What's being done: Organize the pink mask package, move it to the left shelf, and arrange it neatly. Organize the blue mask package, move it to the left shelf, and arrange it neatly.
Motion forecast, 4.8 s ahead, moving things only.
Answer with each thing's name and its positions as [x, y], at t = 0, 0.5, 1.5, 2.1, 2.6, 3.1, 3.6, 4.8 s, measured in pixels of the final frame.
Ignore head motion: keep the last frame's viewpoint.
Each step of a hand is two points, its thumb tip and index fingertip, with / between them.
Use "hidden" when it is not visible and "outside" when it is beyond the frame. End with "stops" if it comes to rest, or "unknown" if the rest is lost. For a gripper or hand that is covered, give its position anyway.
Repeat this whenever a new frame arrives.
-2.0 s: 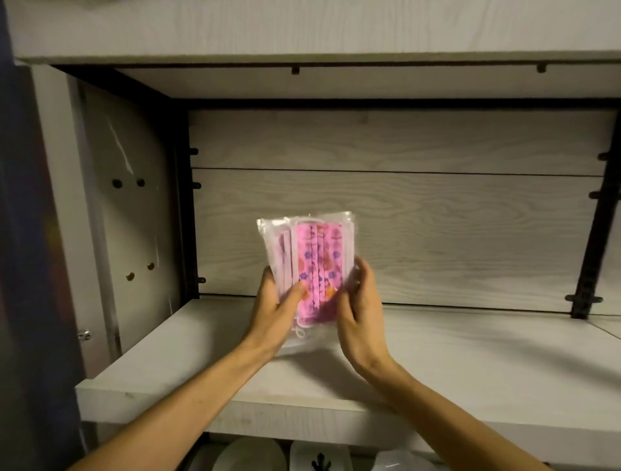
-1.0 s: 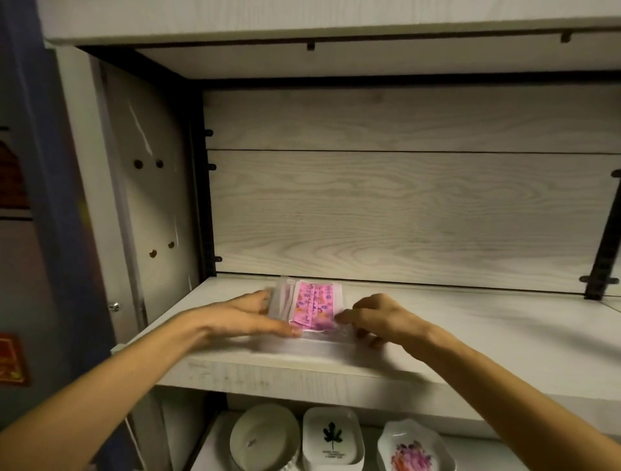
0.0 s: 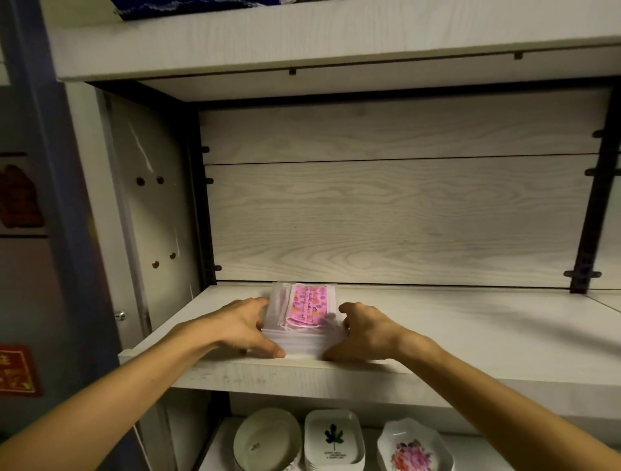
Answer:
stack of pink mask packets: [304, 317] [305, 317] [343, 339] hidden hidden hidden hidden hidden
left hand: [278, 360]/[288, 315] [291, 300]/[268, 305] [540, 373]/[488, 322] outside outside outside outside outside
right hand: [321, 352]/[336, 312] [329, 304]/[344, 311] [597, 409]/[577, 354] unknown

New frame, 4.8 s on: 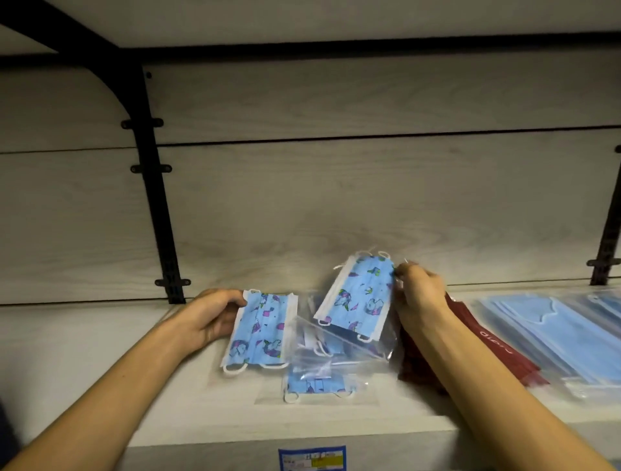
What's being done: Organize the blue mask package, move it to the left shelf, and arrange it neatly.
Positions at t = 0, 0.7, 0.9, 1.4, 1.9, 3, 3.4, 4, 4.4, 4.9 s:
stack of blue patterned mask packets: [259, 332] [271, 350] [267, 354] [252, 330] [246, 352] [234, 341] [249, 337] [246, 350] [244, 343] [245, 344]
blue patterned mask packet: [357, 301] [308, 299] [303, 312] [261, 315] [255, 358] hidden hidden hidden hidden hidden
blue patterned mask packet: hidden hidden hidden [334, 317] [334, 325] [276, 322] [255, 327] [247, 341] [244, 335] [246, 335]
blue patterned mask packet: hidden hidden hidden hidden hidden hidden hidden [334, 318] [329, 297] [327, 265]
left hand: [240, 308]/[254, 304] [274, 316]/[274, 314] [271, 312]/[270, 308] [245, 302]/[254, 302] [232, 327]/[248, 307] [230, 280]/[246, 302] [242, 293]/[241, 296] [234, 308]/[240, 310] [230, 304]/[232, 308] [227, 300]/[234, 307]
right hand: [396, 275]/[397, 269] [347, 301]/[358, 289] [333, 315]/[341, 286] [256, 324]/[272, 316] [343, 309]/[373, 297] [303, 297]/[305, 282] [281, 296]/[295, 277] [341, 304]/[363, 291] [349, 278]/[349, 273] [342, 272]/[345, 263]

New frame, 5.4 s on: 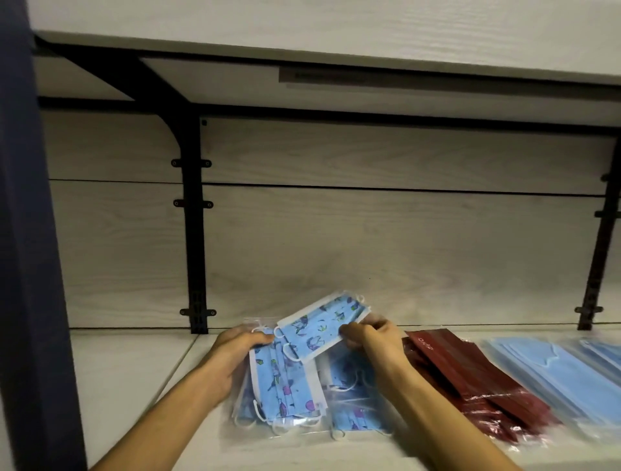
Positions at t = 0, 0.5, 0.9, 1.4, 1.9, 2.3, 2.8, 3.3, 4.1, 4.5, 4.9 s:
blue patterned mask packet: [322, 326] [332, 350] [325, 347] [287, 372] [287, 373] [287, 372] [287, 372] [286, 396] hidden hidden hidden
blue patterned mask packet: hidden hidden hidden [350, 361] [363, 354] [362, 301] [346, 323] [316, 346] [286, 362] [284, 364] [287, 368]
blue patterned mask packet: hidden hidden hidden hidden hidden hidden hidden hidden [351, 368] [359, 366] [366, 329]
left hand: [273, 340]/[270, 340] [277, 339]/[278, 339] [273, 312]/[282, 339] [262, 348]/[269, 348] [263, 351]/[272, 350] [264, 349]/[270, 348] [271, 325]/[277, 342] [272, 355]/[274, 344] [265, 350]/[271, 346] [261, 351]/[270, 345] [266, 354]/[270, 350]
right hand: [339, 330]/[350, 326] [312, 330]/[322, 295] [342, 323]/[347, 324] [357, 353]/[385, 340] [385, 337]/[385, 351] [389, 293]/[381, 286] [348, 334]/[346, 337] [357, 318]/[377, 302] [359, 340]/[389, 349] [367, 360]/[381, 357] [379, 315]/[375, 301]

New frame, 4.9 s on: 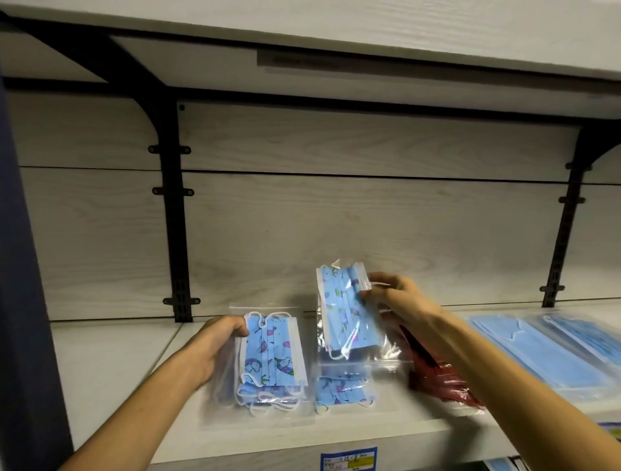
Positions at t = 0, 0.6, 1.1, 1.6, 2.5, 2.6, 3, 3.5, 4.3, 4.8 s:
stack of blue patterned mask packets: [269, 361] [271, 377] [268, 381] [267, 361] [267, 361] [266, 361] [271, 358] [282, 361] [278, 361] [264, 356]
blue patterned mask packet: [347, 311] [287, 333] [293, 349] [316, 338] [265, 349] [265, 349] [271, 348] hidden hidden hidden
blue patterned mask packet: hidden hidden hidden hidden [341, 352] [346, 349] [344, 315] [300, 358] [280, 352] [266, 346]
blue patterned mask packet: hidden hidden hidden hidden [343, 391] [343, 391] [343, 391] [342, 385] [341, 376] [355, 362]
left hand: [251, 338]/[255, 335] [270, 345]/[269, 329] [268, 320]/[273, 334] [236, 309]/[255, 328] [254, 331]/[260, 331] [252, 331]/[259, 332] [255, 329]/[258, 330] [277, 320]/[256, 312] [261, 321]/[263, 330] [244, 318]/[248, 328]
right hand: [360, 298]/[357, 284] [311, 317]/[337, 269] [308, 319]/[308, 292] [347, 328]/[357, 335] [344, 344]/[363, 323] [347, 336]/[359, 323] [358, 303]/[362, 292] [310, 319]/[317, 323] [327, 349]/[359, 358] [353, 337]/[350, 339]

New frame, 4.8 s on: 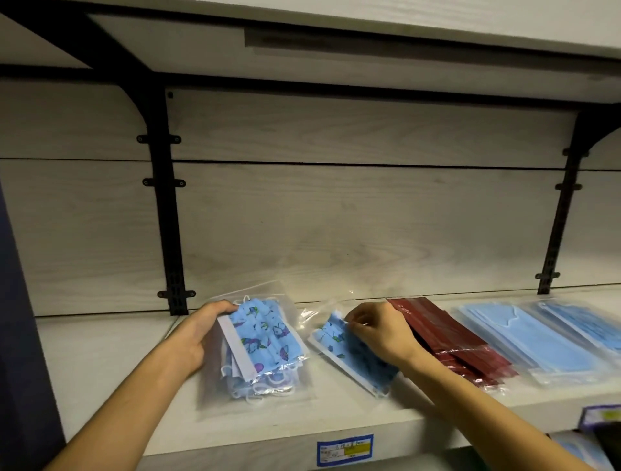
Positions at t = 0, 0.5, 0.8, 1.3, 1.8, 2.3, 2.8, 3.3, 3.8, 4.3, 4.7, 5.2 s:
stack of blue patterned mask packets: [260, 347] [269, 347] [274, 338] [273, 324] [267, 296] [274, 285] [267, 302] [267, 281] [300, 281] [290, 319] [293, 322] [295, 325]
blue patterned mask packet: [351, 352] [328, 321] [291, 326] hidden hidden hidden hidden hidden hidden hidden hidden hidden
left hand: [240, 309]/[243, 319] [249, 294]/[254, 310] [267, 298]/[259, 291] [266, 286]/[263, 282] [252, 246]/[255, 265] [271, 265]/[248, 248] [262, 285]/[245, 268] [256, 264]/[268, 275] [262, 291]/[238, 257] [266, 319]/[252, 291] [270, 318]/[263, 295] [266, 334]/[258, 302]
right hand: [349, 326]/[346, 328] [335, 297]/[338, 297] [295, 299]/[317, 291] [299, 310]/[300, 289] [285, 286]/[286, 277] [294, 287]/[298, 276] [284, 321]/[298, 290] [283, 293]/[271, 290] [328, 289]/[323, 277] [317, 318]/[323, 298] [327, 329]/[333, 303] [335, 333]/[336, 319]

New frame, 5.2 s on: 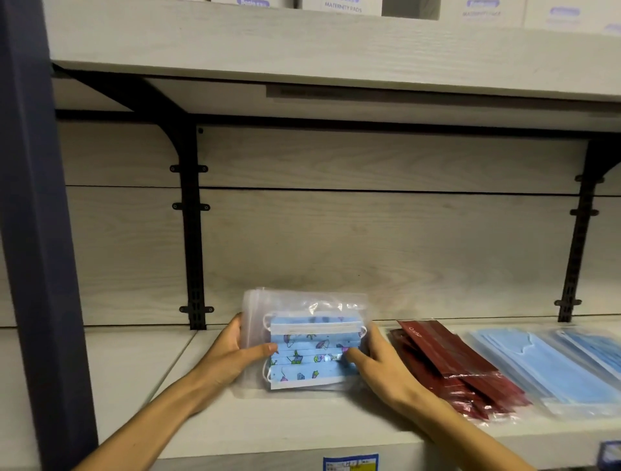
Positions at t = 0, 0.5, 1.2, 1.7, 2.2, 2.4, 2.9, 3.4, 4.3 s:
stack of blue patterned mask packets: [306, 343] [313, 345] outside outside outside outside outside outside outside
left hand: [278, 350]/[272, 319] [284, 341]/[279, 339] [200, 430]/[204, 384] outside outside outside outside outside outside
right hand: [344, 352]/[345, 338] [345, 344]/[350, 343] [336, 432]/[333, 421] outside outside outside outside outside outside

